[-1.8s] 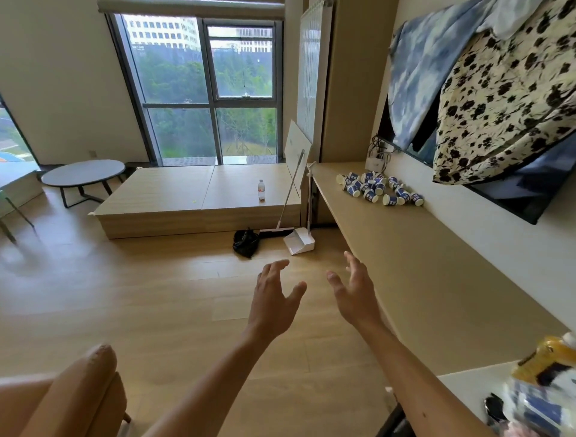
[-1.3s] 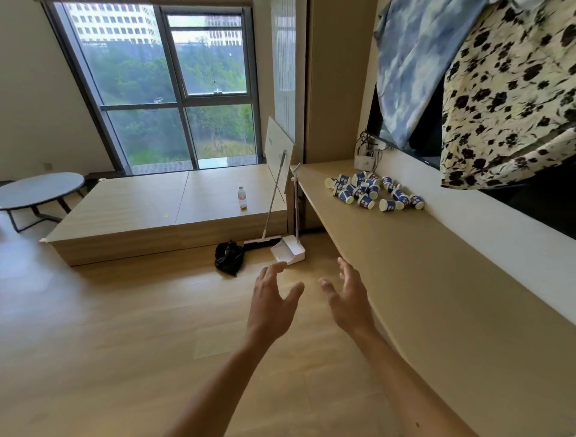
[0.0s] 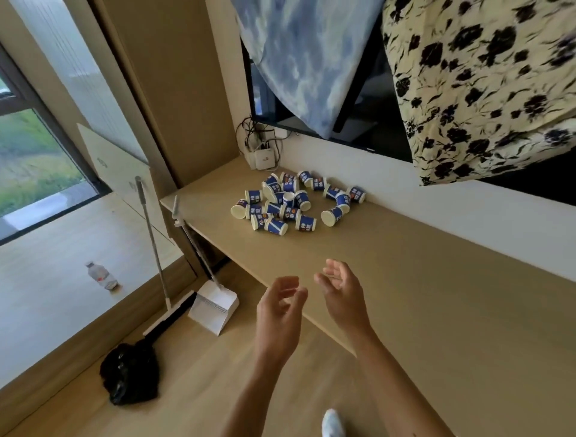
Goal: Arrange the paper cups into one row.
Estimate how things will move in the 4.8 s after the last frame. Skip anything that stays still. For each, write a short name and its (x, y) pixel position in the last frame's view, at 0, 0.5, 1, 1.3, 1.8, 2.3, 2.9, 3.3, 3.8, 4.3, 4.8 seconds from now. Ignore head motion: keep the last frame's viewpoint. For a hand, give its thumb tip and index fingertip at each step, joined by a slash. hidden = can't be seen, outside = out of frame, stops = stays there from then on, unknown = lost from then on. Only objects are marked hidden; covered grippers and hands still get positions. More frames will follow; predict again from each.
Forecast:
blue and white paper cup: (332, 216) (332, 216) (332, 216) (332, 213) (337, 230) (352, 234) (357, 234) (432, 251) (489, 250) (487, 242) (489, 240)
blue and white paper cup: (306, 223) (306, 223) (306, 223) (308, 221) (314, 224) (331, 229) (339, 234) (386, 238) (420, 244) stops
left hand: (304, 287)/(303, 282) (315, 207)/(315, 206) (309, 202)/(301, 201) (309, 214)/(297, 211) (311, 217)/(310, 209) (329, 232)/(331, 221) (345, 236)/(347, 217) (392, 245)/(390, 222) (429, 251)/(427, 227) stops
right hand: (317, 272)/(327, 259) (328, 213)/(334, 208) (319, 214)/(329, 203) (334, 217)/(325, 201) (340, 225)/(332, 213) (344, 234)/(355, 223) (348, 233)/(362, 225) (419, 246)/(439, 245) (477, 246)/(498, 246) (476, 240)/(496, 240) (475, 242)/(502, 240)

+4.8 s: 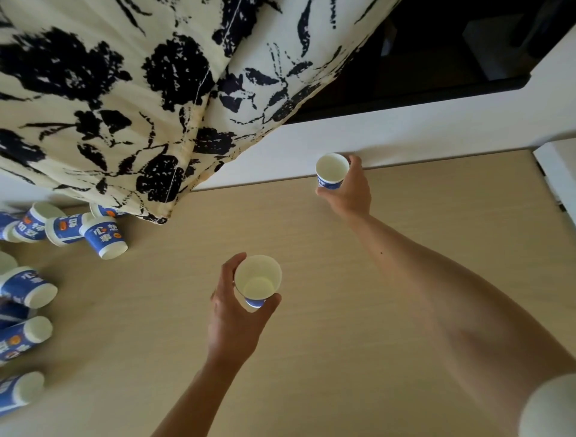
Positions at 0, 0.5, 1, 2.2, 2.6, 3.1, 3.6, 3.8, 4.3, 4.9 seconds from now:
blue and white paper cup: (257, 281) (282, 262) (348, 246) (373, 171) stops
blue and white paper cup: (18, 392) (18, 392) (18, 392) (18, 392) (18, 392) (18, 392) (18, 392) (18, 392) (27, 382) (39, 378)
left hand: (278, 298)/(246, 258) (303, 280)/(273, 239) (363, 277)/(324, 224) (329, 291)/(307, 255) (322, 298)/(300, 262) (310, 297)/(285, 264) (155, 337)/(122, 310) (70, 360)/(37, 343) outside (9, 408)/outside
right hand: (319, 189)/(344, 162) (311, 279)/(304, 239) (344, 272)/(351, 232) (363, 186)/(384, 169) (361, 183)/(384, 165) (363, 224)/(384, 204) (200, 293)/(211, 263) (142, 321)/(150, 289) (23, 369)/(13, 338) (24, 357)/outside

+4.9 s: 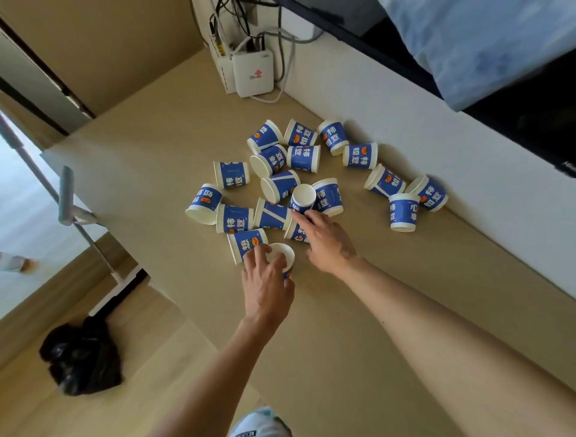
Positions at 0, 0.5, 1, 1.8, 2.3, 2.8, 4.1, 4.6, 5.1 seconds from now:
blue and white paper cup: (298, 230) (315, 245) (424, 307) outside outside outside outside stops
blue and white paper cup: (280, 259) (282, 274) (360, 292) outside outside outside outside outside outside
left hand: (288, 277)/(281, 258) (298, 290)/(277, 249) (382, 321)/(367, 274) outside outside outside outside outside outside
right hand: (310, 248)/(294, 208) (313, 260)/(320, 213) (413, 318)/(448, 303) outside outside outside outside outside outside

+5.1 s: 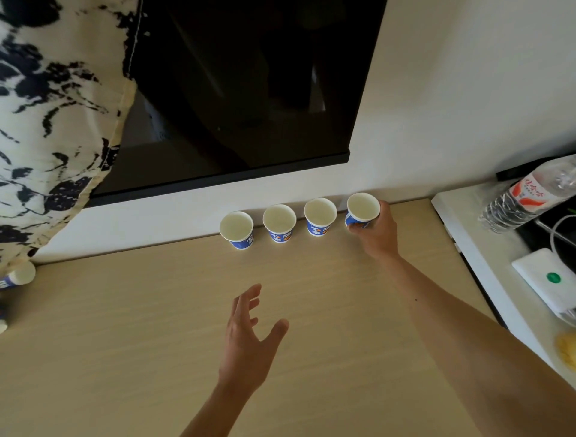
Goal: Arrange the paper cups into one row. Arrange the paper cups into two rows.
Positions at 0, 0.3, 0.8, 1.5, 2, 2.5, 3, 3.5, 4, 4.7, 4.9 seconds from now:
blue and white paper cup: hidden hidden hidden outside outside outside outside outside (102, 386) (353, 318) (396, 288)
blue and white paper cup: hidden hidden hidden outside outside outside outside outside outside (238, 355) (294, 328)
left hand: (285, 322)/(262, 287) (278, 326)/(255, 290) (242, 348)/(216, 312) outside outside outside outside outside outside (264, 371)/(243, 319) (311, 345)/(290, 296)
right hand: (348, 226)/(367, 209) (348, 224)/(369, 204) (325, 294)/(347, 268) (11, 410)/(31, 356) outside outside outside outside (63, 424)/(93, 371) (334, 336)/(363, 308) (378, 300)/(407, 276)

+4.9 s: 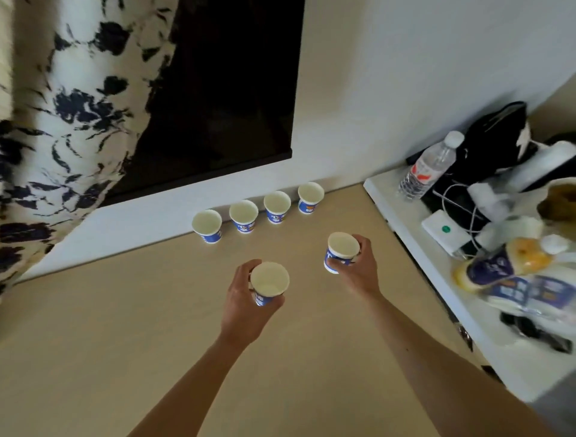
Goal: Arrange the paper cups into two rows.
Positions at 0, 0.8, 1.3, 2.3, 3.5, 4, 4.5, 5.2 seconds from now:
blue and white paper cup: (341, 251) (340, 188) stops
blue and white paper cup: (268, 283) (274, 272) (260, 271) (224, 261) (219, 252) stops
left hand: (282, 298)/(262, 265) (286, 289)/(265, 260) (276, 285)/(251, 258) (227, 313)/(187, 288) (182, 350)/(145, 328) outside outside outside
right hand: (329, 262)/(348, 241) (330, 197)/(346, 182) (338, 227)/(363, 209) (219, 277)/(226, 255) (223, 308)/(240, 277) (63, 414)/(78, 368) outside outside

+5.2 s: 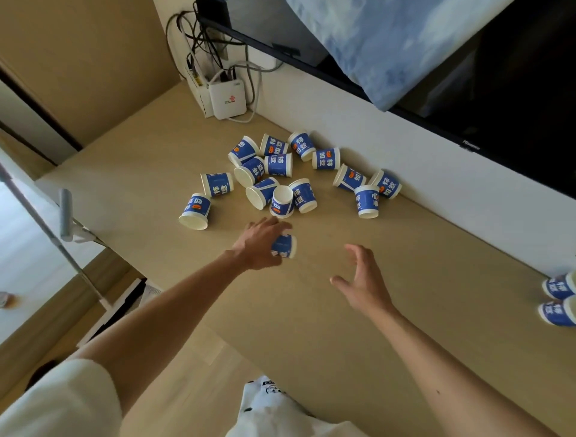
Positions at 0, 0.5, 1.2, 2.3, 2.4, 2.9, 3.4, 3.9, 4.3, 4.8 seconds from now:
blue and white paper cup: (283, 245) (326, 253) (390, 282) outside outside outside outside stops
blue and white paper cup: (282, 200) (282, 200) (277, 232) outside outside outside outside outside outside outside
left hand: (280, 259)/(289, 226) (347, 237)/(337, 205) (281, 230)/(282, 213) outside outside outside outside outside outside outside
right hand: (333, 279)/(346, 247) (321, 268)/(331, 242) (376, 300)/(398, 271) outside outside outside outside outside outside outside

